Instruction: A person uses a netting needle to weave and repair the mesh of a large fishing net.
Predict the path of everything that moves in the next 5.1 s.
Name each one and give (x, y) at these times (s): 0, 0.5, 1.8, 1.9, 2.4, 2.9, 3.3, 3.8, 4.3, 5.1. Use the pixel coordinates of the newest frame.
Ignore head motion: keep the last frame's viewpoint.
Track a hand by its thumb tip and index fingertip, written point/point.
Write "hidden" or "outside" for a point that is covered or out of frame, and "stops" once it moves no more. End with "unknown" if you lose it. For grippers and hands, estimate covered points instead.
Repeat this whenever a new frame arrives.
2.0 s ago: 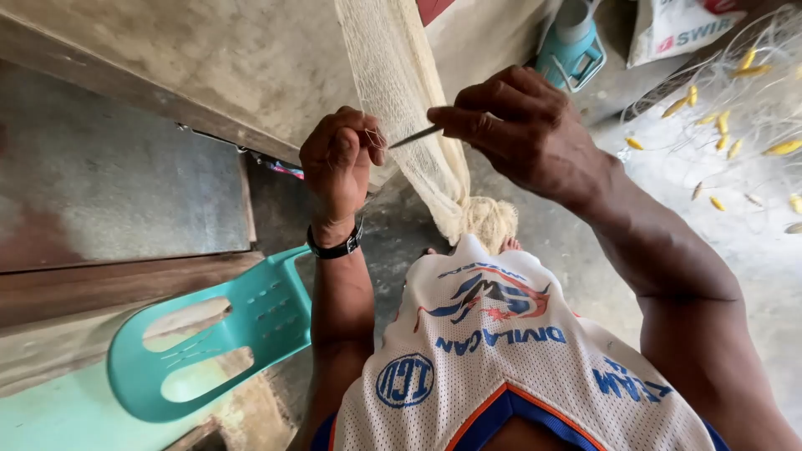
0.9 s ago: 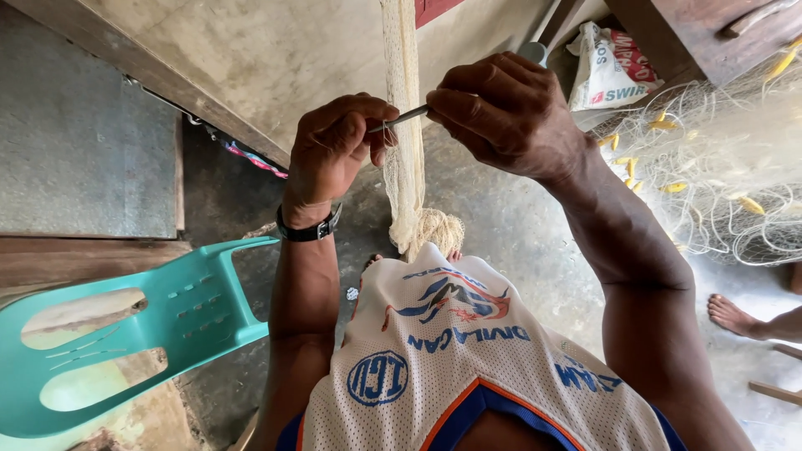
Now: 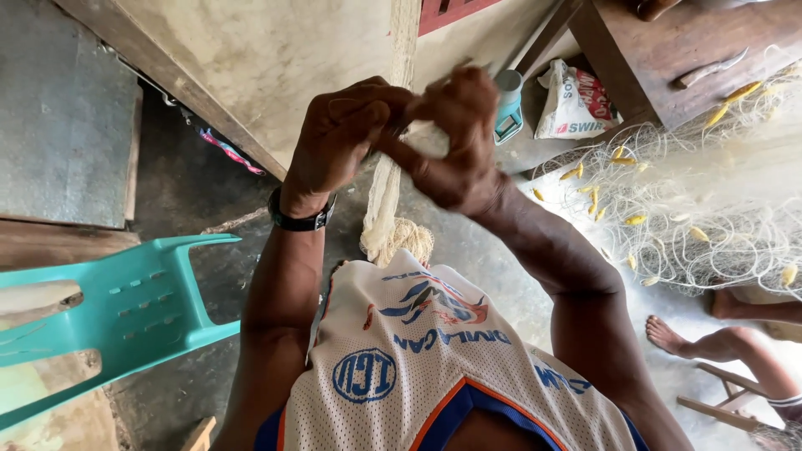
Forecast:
grey netting needle: hidden hidden (437, 123) (423, 103) (494, 125) (484, 179) (514, 173) (540, 122) (531, 109) (507, 151)
cream mesh fishing net: (401, 69) (414, 100) (425, 47) (429, 40) (424, 89) (418, 100) (421, 100) (412, 100) (404, 92) (398, 78)
left hand: (384, 107)/(416, 103) (369, 105)/(404, 90) (375, 109)/(403, 103) (381, 111)/(407, 106) (370, 109)/(395, 93) (387, 133)/(403, 104) (389, 133)/(404, 105) (384, 119)/(400, 108) (384, 108)/(387, 99) (386, 110)/(378, 84)
right hand: (379, 133)/(415, 108) (447, 180)/(431, 174) (411, 122)/(407, 100) (396, 131)/(412, 132) (465, 141)/(466, 113) (451, 178)/(435, 173) (479, 179)/(464, 169) (505, 124)/(486, 126) (494, 106)/(478, 110) (483, 168)/(462, 161)

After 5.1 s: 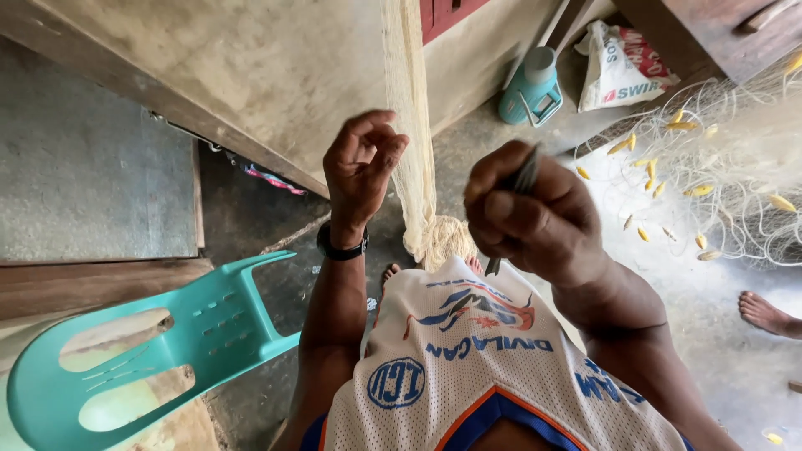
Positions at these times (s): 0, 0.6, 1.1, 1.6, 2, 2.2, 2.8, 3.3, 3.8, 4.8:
grey netting needle: (523, 182) (543, 284) (550, 110) (520, 97) (498, 89) (485, 84) (518, 88) (402, 137) (351, 305) hidden
cream mesh fishing net: (410, 106) (399, 95) (402, 104) (402, 118) (400, 124) (399, 124) (400, 127) (379, 122) (403, 105) (421, 122)
left hand: (402, 140)/(391, 117) (442, 146)/(436, 131) (453, 150)/(455, 146) (482, 138)/(480, 132) (490, 134)/(496, 132) (491, 137)/(498, 133) (485, 150)/(486, 140) (454, 163)/(461, 152) (390, 129)/(386, 118) (367, 142)/(361, 135)
right hand: (498, 203)/(477, 195) (547, 301)/(498, 271) (552, 116)/(579, 101) unknown

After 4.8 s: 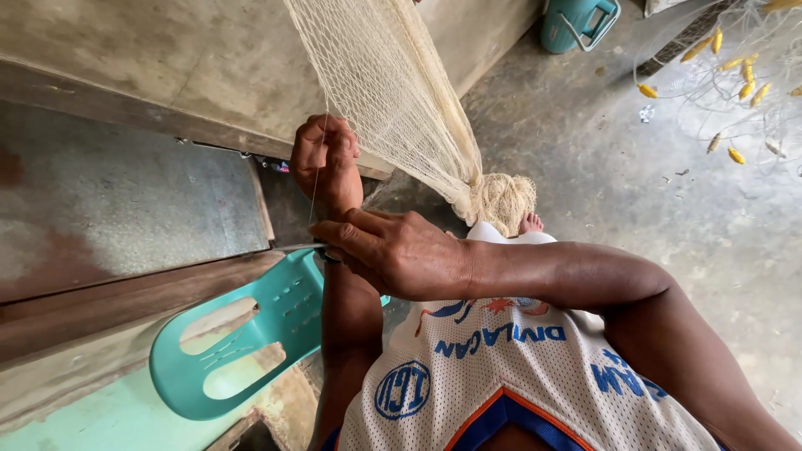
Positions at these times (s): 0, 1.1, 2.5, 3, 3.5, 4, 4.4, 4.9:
grey netting needle: hidden (299, 283) (341, 135) (467, 200) (388, 176) (288, 292) (277, 305) (265, 356)
cream mesh fishing net: (401, 100) (383, 103) (360, 72) (371, 88) (370, 82) (378, 105) (379, 104) (367, 104)
left hand: (348, 136)/(342, 129) (327, 148)/(318, 131) (319, 147)/(332, 136) (316, 132)/(329, 118) (303, 138)/(313, 123) (316, 154)/(317, 139) (332, 156)/(327, 133) (317, 162)/(311, 150)
right hand: (334, 250)/(310, 229) (330, 277)/(297, 254) (370, 133)/(358, 112) (442, 190)/(436, 180) (369, 194)/(357, 194) (306, 286)/(266, 269) (286, 303)/(237, 277) (287, 304)/(252, 302)

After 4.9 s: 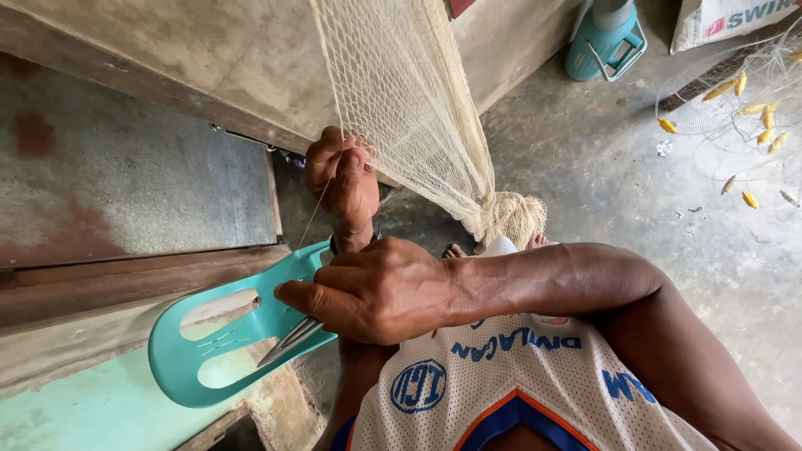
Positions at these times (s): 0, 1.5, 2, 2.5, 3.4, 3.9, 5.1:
grey netting needle: (293, 338) (338, 333) (294, 339) (333, 313) (419, 101) (393, 101) (496, 80)
cream mesh fishing net: (409, 106) (400, 105) (406, 100) (423, 95) (417, 69) (414, 56) (431, 66)
left hand: (353, 158)/(349, 145) (350, 157)/(341, 155) (352, 144)/(349, 130) (362, 128)/(362, 120) (375, 114)/(382, 129) (383, 112)/(390, 121) (389, 107)/(394, 113)
right hand: (317, 290)/(286, 284) (347, 311)/(354, 305) (316, 316)/(302, 303) (364, 286)/(346, 282) (439, 110)/(445, 93) (425, 101)/(416, 98) (505, 93)/(488, 84)

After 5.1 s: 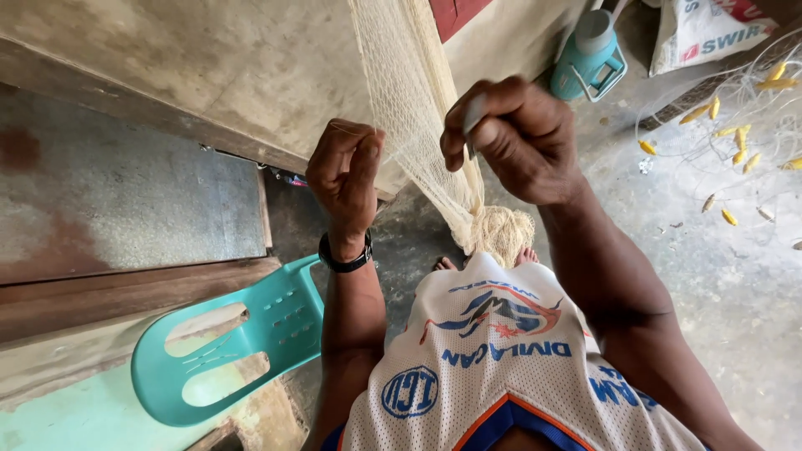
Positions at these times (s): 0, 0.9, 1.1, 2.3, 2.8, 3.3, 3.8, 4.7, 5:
grey netting needle: (472, 121) (401, 120) (398, 124) (398, 141) (385, 123) (505, 24) (389, 127) (384, 140) (388, 134)
cream mesh fishing net: (414, 100) (404, 71) (404, 70) (405, 79) (397, 75) (422, 106) (386, 81) (388, 88) (396, 76)
left hand: (373, 139)/(378, 143) (358, 149)/(364, 150) (360, 151)/(365, 151) (333, 138)/(336, 136) (338, 147)/(343, 152) (332, 151)/(340, 141) (335, 155)/(344, 167) (338, 162)/(350, 165) (349, 157)/(360, 163)
right hand: (480, 134)/(465, 124) (435, 111)/(422, 101) (431, 115)/(419, 104) (429, 142)/(419, 127) (414, 126)/(401, 113) (512, 28)/(503, 26) (417, 126)/(404, 119) (413, 141)/(400, 130) (418, 136)/(406, 124)

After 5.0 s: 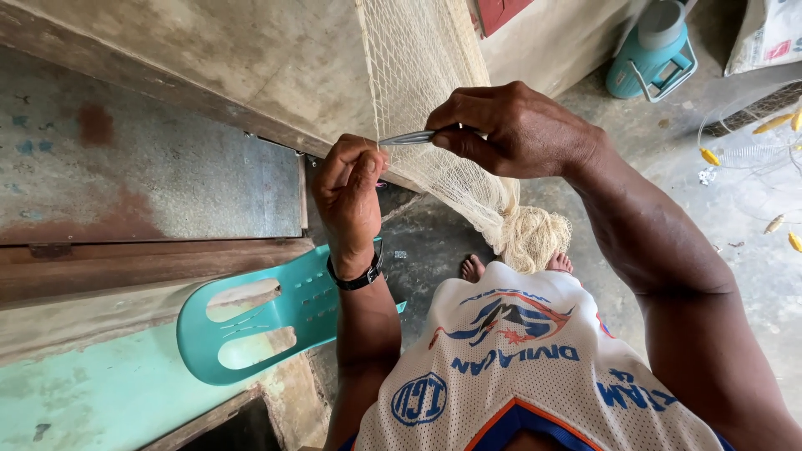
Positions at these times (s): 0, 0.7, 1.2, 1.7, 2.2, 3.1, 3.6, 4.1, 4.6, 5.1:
grey netting needle: (411, 138) (390, 132) (438, 131) (564, 159) (465, 257) (421, 303) (419, 324) (362, 359) (356, 349) (400, 175)
cream mesh fishing net: (421, 81) (442, 65) (441, 56) (441, 115) (438, 120) (437, 130) (444, 113) (443, 113) (425, 112) (409, 102)
left hand: (370, 159)/(381, 164) (401, 143)/(404, 146) (423, 136)/(429, 135) (406, 145)/(409, 137) (392, 159)/(394, 154) (384, 182)/(388, 181) (408, 170)/(396, 159) (410, 147)/(411, 146) (385, 164)/(379, 144) (347, 166)/(371, 170)
right hand: (440, 142)/(430, 128) (417, 142)/(410, 111) (425, 137)/(424, 111) (529, 174)/(516, 162) (457, 261)/(441, 250) (433, 292)/(425, 284) (425, 309)/(418, 302) (375, 336)/(376, 329) (377, 337)/(368, 321) (427, 177)/(413, 157)

